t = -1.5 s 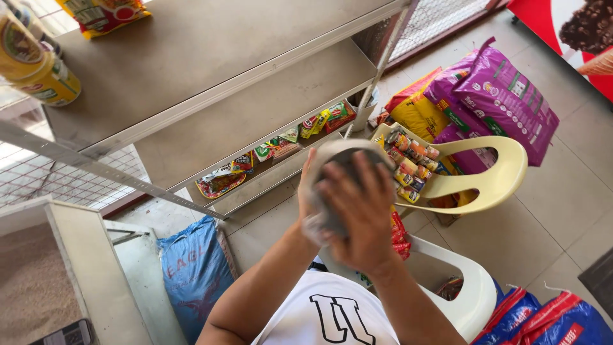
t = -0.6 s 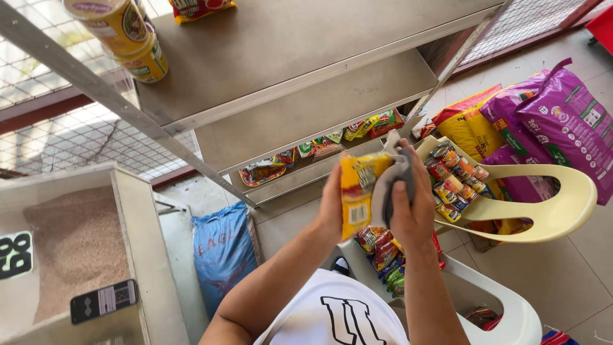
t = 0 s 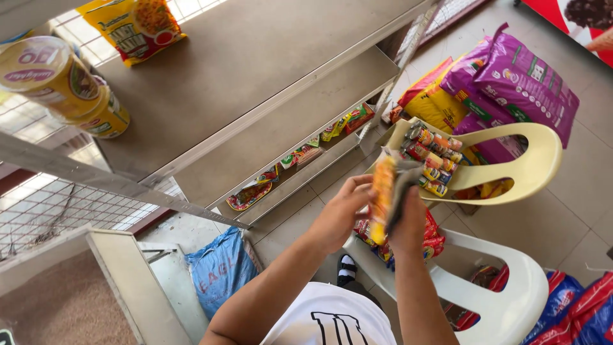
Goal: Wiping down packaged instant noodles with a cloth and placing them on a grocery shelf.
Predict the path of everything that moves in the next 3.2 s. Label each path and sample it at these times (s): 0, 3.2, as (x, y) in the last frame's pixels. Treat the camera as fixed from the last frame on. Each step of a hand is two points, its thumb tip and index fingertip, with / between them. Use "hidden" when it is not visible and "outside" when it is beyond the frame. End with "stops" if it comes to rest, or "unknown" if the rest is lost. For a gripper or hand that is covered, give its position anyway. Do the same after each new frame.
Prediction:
yellow Quickchow pancit canton packet: (382, 199) (183, 65)
left hand: (372, 190)/(376, 180) (390, 214)/(386, 200)

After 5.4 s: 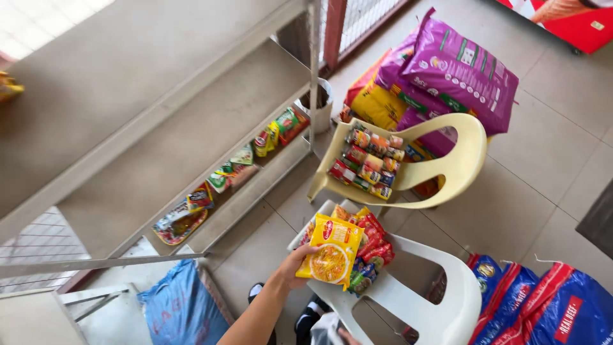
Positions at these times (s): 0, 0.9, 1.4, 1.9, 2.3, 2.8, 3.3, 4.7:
grey wiping cloth: (327, 331) (120, 314) outside outside (124, 317) (168, 296) (147, 292) (90, 324)
yellow Lucky Me noodle packet: (331, 251) (157, 270) (148, 251) (153, 255) (132, 303) (187, 283) (143, 286) (113, 292)
left hand: (316, 248)/(330, 245) (116, 254)/(174, 256) (89, 259)/(130, 255) (94, 256)/(126, 265) (118, 260)/(173, 265) (162, 262)/(213, 239) (117, 255)/(170, 239) (79, 264)/(126, 261)
right hand: (338, 325)/(331, 317) outside/(98, 316) outside outside/(24, 344) outside/(111, 309) (158, 330)/(163, 271) (138, 326)/(132, 276) outside/(79, 312)

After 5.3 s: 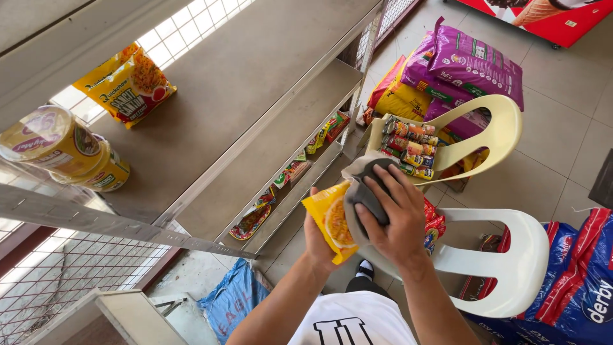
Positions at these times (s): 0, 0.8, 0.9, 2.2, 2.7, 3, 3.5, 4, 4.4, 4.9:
grey wiping cloth: (371, 201) (373, 196) (403, 171) (453, 130) (467, 130) (435, 164) (410, 168) (403, 180) (364, 209) (359, 218)
yellow Lucky Me noodle packet: (333, 220) (389, 158) (365, 176) (399, 166) (416, 164) (429, 142) (417, 146) (368, 211) (355, 182) (378, 184)
left hand: (310, 191)/(352, 184) (346, 174)/(378, 161) (346, 161)/(393, 147) (374, 151)/(408, 130) (383, 151)/(421, 129) (371, 163)/(404, 143) (352, 174)/(387, 159) (357, 186)/(386, 180) (332, 182)/(367, 180) (347, 192)/(369, 186)
right hand: (356, 212)/(363, 183) (364, 230)/(371, 184) (392, 207)/(397, 167) (447, 149)/(445, 119) (461, 149)/(458, 119) (433, 197)/(428, 160) (402, 192)/(406, 154) (390, 191)/(403, 159) (351, 244)/(362, 202) (351, 250)/(356, 211)

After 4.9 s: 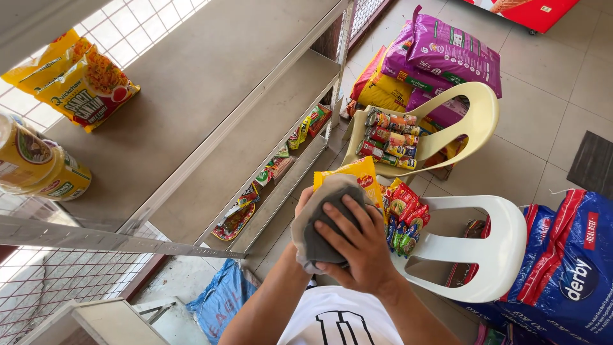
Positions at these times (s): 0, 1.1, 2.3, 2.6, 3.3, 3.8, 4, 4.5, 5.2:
grey wiping cloth: (329, 223) (388, 179) (408, 157) (397, 171) (382, 178) (356, 194) (376, 186) (344, 200) (370, 169)
yellow Lucky Me noodle packet: (352, 184) (391, 153) (364, 182) (398, 148) (356, 151) (370, 162) (341, 183) (360, 168) (373, 136)
left hand: (321, 194)/(344, 186) (347, 165)/(378, 153) (346, 170)/(370, 150) (354, 174)/(372, 156) (326, 151)/(366, 136) (325, 160)/(366, 156) (313, 162)/(357, 155) (328, 161)/(365, 162) (348, 135)/(384, 139)
right hand: (321, 257)/(324, 216) (381, 205)/(382, 168) (402, 180)/(396, 147) (393, 204)/(390, 157) (364, 215)/(372, 171) (341, 226)/(344, 189) (361, 206)/(369, 175) (335, 236)/(333, 199) (366, 212)/(354, 182)

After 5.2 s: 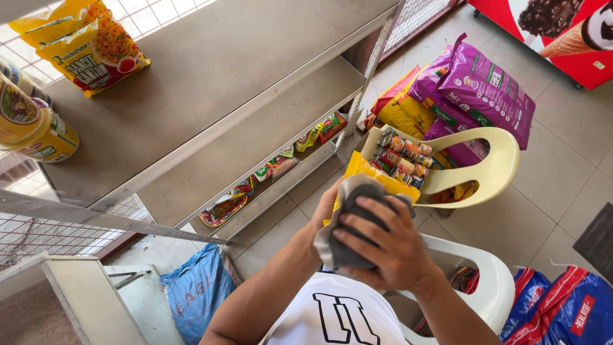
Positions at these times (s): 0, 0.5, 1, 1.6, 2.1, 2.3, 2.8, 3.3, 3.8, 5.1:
grey wiping cloth: (356, 222) (384, 222) (408, 225) (424, 234) (412, 230) (409, 200) (346, 209) (333, 211) (342, 217) (354, 238)
yellow Lucky Me noodle packet: (372, 182) (394, 177) (413, 184) (424, 189) (404, 186) (370, 195) (324, 186) (320, 184) (320, 209) (359, 200)
left hand: (348, 174)/(382, 188) (361, 168)/(401, 184) (375, 171)/(417, 186) (395, 184)/(429, 189) (375, 182)/(408, 187) (367, 186)/(393, 185) (316, 192)/(343, 186) (305, 189)/(341, 194) (307, 204)/(337, 202) (340, 213)/(365, 216)
right hand: (342, 265)/(337, 232) (373, 250)/(371, 219) (397, 256)/(395, 226) (417, 270)/(414, 239) (397, 264)/(394, 235) (393, 229)/(395, 200) (331, 239)/(334, 198) (311, 240)/(316, 207) (326, 231)/(334, 202) (340, 255)/(354, 220)

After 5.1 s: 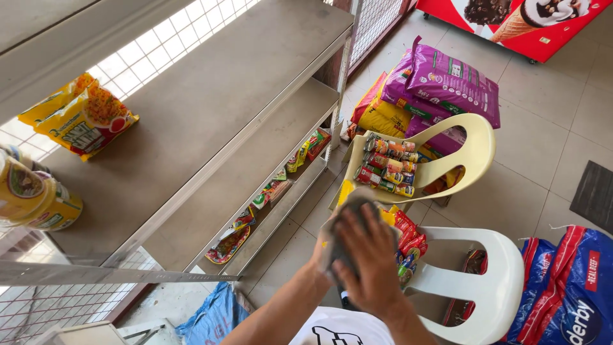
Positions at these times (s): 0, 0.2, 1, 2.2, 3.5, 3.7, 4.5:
grey wiping cloth: (352, 235) (370, 225) (424, 188) (344, 214) (314, 238) (297, 251) (369, 206)
yellow Lucky Me noodle packet: (351, 199) (353, 200) (381, 204) (309, 222) (290, 239) (293, 214) (336, 218)
left hand: (336, 217)/(361, 214) (346, 209)/(370, 203) (366, 197)/(387, 184) (291, 212)/(319, 190) (283, 224)/(318, 217) (271, 217)/(308, 209) (312, 200)/(348, 187)
right hand: (343, 255)/(349, 218) (355, 256)/(354, 222) (413, 196)/(414, 170) (337, 235)/(330, 208) (305, 256)/(322, 225) (281, 288)/(296, 246) (359, 230)/(356, 202)

